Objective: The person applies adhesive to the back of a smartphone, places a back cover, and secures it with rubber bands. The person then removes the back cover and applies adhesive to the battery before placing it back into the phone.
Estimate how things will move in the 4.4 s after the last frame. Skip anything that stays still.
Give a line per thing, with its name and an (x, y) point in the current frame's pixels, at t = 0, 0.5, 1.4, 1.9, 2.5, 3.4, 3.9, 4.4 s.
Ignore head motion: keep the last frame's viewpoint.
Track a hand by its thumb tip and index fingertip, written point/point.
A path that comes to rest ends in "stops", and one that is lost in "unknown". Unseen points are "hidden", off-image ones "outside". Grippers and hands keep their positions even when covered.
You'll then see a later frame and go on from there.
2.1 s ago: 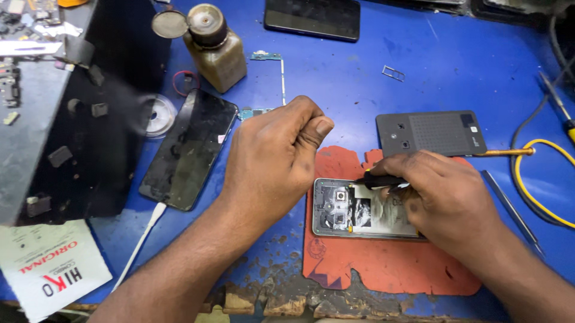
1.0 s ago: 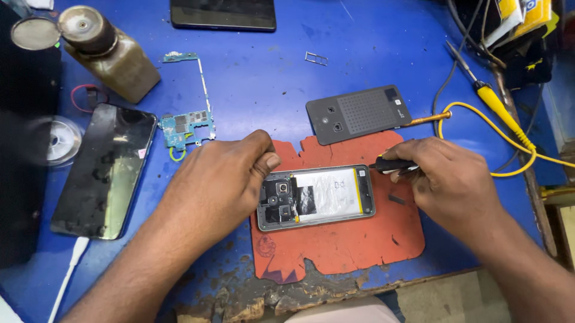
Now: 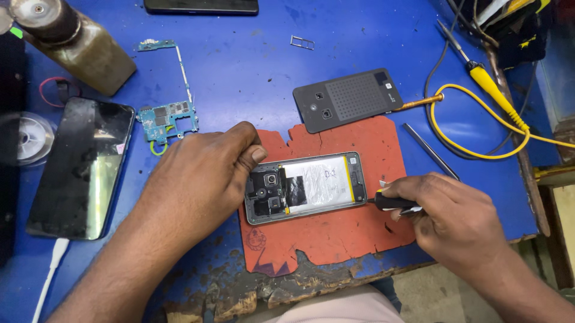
black and white glue tube: (400, 204) (375, 205) (317, 207) (286, 206) (249, 205) (249, 152) (334, 87) (316, 100)
small black glue cap: hidden hidden hidden hidden hidden hidden (221, 81) (247, 96)
left hand: (260, 148)/(252, 147) (258, 148)/(245, 150) (247, 143)/(241, 144) (234, 146)/(233, 137) (229, 146)/(225, 141) (216, 122)/(209, 126) (224, 89)/(225, 73) (246, 99)/(246, 86)
right hand: (419, 203)/(396, 188) (384, 206)/(369, 190) (345, 205)/(310, 189) (309, 203)/(271, 188) (278, 199)/(239, 187) (268, 149)/(236, 135) (323, 86)/(320, 70) (319, 99)/(305, 85)

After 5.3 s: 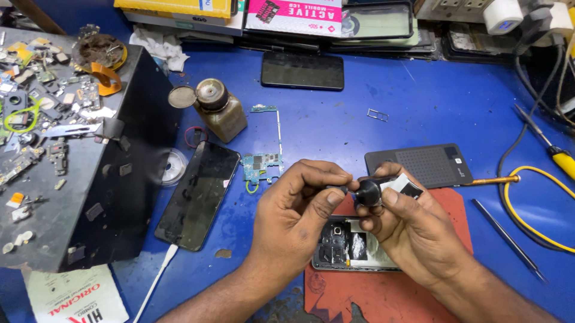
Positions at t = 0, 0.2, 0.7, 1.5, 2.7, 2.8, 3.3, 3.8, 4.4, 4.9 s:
light teal smartphone: (361, 246) (361, 246) (361, 246) (361, 246) (361, 246) (361, 246) (361, 246) (361, 246) (375, 243) (380, 248)
phone back cover, teal outside and black inside: (420, 166) (420, 166) (420, 166) (427, 179) (369, 234) (369, 235) (364, 234) (366, 236) (375, 243) (380, 247)
black and white glue tube: (389, 189) (392, 192) (383, 198) (302, 163) (304, 158) stops
small black glue cap: (339, 190) (339, 191) (336, 205) hidden hidden hidden (266, 170) stops
left hand: (338, 192)/(341, 184) (344, 195)/(339, 186) (365, 220)/(354, 192) (302, 179)/(297, 151) (303, 157)/(314, 143) (307, 162)/(317, 147) (309, 224)/(313, 205) (318, 234)/(318, 213) (332, 260)/(331, 227) (353, 267)/(349, 229)
right hand: (391, 191)/(379, 175) (391, 195)/(389, 175) (388, 205)/(380, 174) (434, 203)/(429, 156) (396, 257)/(339, 248) (395, 258)/(339, 249) (392, 258)/(338, 247) (386, 262)/(340, 243) (406, 271)/(368, 251) (429, 279)/(403, 254)

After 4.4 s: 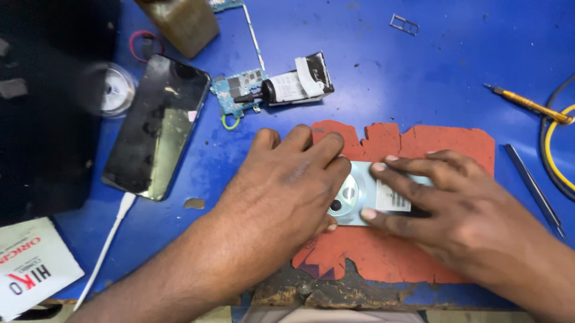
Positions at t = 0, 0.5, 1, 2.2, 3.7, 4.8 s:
light teal smartphone: (377, 195) (382, 199) (395, 206) (389, 205) (369, 194) (365, 193)
phone back cover, teal outside and black inside: (377, 194) (390, 196) (432, 216) (419, 199) (363, 198) (353, 193)
left hand: (328, 222)/(330, 181) (353, 230)/(353, 184) (401, 253)/(412, 203) (404, 239)/(414, 189) (323, 238)/(304, 174) (298, 234)/(299, 223)
right hand: (418, 235)/(374, 210) (444, 243)/(417, 213) (502, 237)/(490, 212) (445, 243)/(459, 225) (380, 243)/(379, 219) (367, 238)/(373, 220)

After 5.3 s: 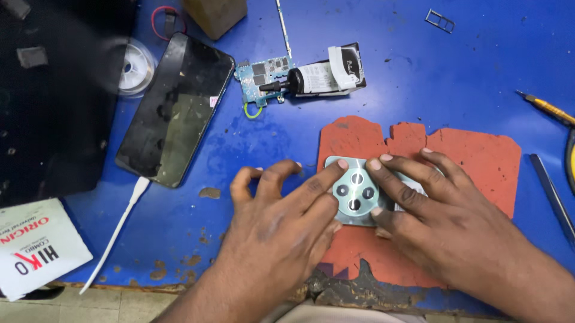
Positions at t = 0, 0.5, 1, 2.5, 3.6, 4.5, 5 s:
light teal smartphone: (385, 194) (385, 184) (387, 174) (418, 193) (430, 224) outside (513, 82)
phone back cover, teal outside and black inside: (385, 193) (385, 183) (387, 173) (418, 192) (430, 224) hidden hidden
left hand: (330, 228)/(327, 216) (314, 225)/(332, 203) (328, 209)/(332, 200) (356, 225)/(374, 155) (363, 256)/(382, 183) outside/(445, 255) (549, 244)/(535, 136)
right hand: (388, 238)/(380, 216) (393, 236)/(359, 204) (385, 227)/(367, 197) (467, 255)/(433, 229) (528, 257)/(517, 237) outside (498, 37)/outside

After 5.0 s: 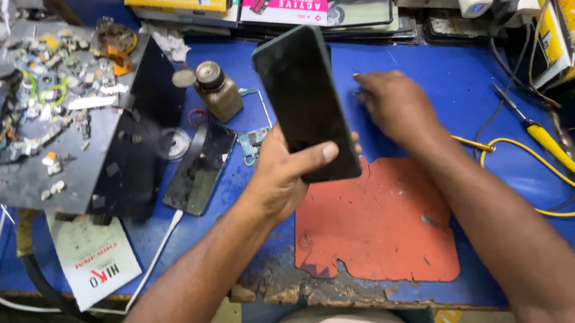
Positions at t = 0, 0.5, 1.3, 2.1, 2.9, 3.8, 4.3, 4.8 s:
light teal smartphone: (307, 103) (278, 129) (295, 136) (293, 134) (288, 133) (359, 148) (337, 153) (341, 153)
SIM card tray: (359, 94) (361, 117) (364, 163) (361, 162) (353, 166) hidden hidden hidden
left hand: (333, 150)/(336, 122) (315, 158)/(311, 134) (330, 161)/(332, 142) (329, 158)/(331, 139) (327, 158)/(325, 139) (331, 176)/(331, 161) (314, 160)/(315, 141) (320, 162)/(327, 139)
right hand: (364, 94)/(355, 72) (366, 117)/(356, 100) (382, 152)/(392, 139) (378, 154)/(387, 146) (366, 161)/(370, 151) (385, 143)/(390, 133) (369, 161)/(364, 142) (380, 161)/(374, 142)

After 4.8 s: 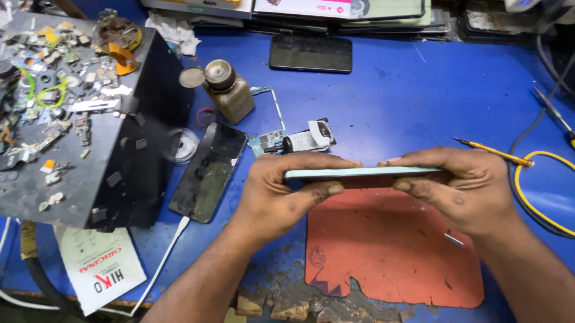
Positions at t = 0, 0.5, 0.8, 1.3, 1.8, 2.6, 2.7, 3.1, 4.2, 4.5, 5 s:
light teal smartphone: (364, 176) (368, 189) (351, 226) (321, 274) (318, 231) (339, 219) (350, 231) (376, 213) (350, 238) (369, 233) (347, 263)
phone back cover, teal outside and black inside: hidden (368, 181) (355, 206) (320, 271) hidden hidden hidden hidden (351, 249) (372, 241) (347, 265)
yellow-green rubber band: (258, 163) (258, 163) (258, 163) (258, 163) (259, 156) (429, 182) (444, 177) (397, 192) (412, 189) (411, 188) (417, 203)
left hand: (341, 190)/(350, 165) (339, 205)/(364, 171) (330, 224)/(351, 177) (313, 289)/(307, 235) (311, 279)/(321, 255) (344, 228)/(353, 202) (353, 244)/(367, 212) (383, 235)/(370, 174) (344, 282)/(393, 194) (360, 271)/(408, 205) (352, 284)/(399, 199)
right hand: (407, 184)/(401, 162) (413, 191)/(389, 175) (352, 221)/(335, 199) (223, 187)/(218, 161) (234, 162)/(233, 155) (460, 182)/(459, 195) (458, 190)/(454, 165) (403, 210)/(407, 188) (445, 205)/(466, 175) (434, 201)/(466, 181) (462, 209)/(440, 224)

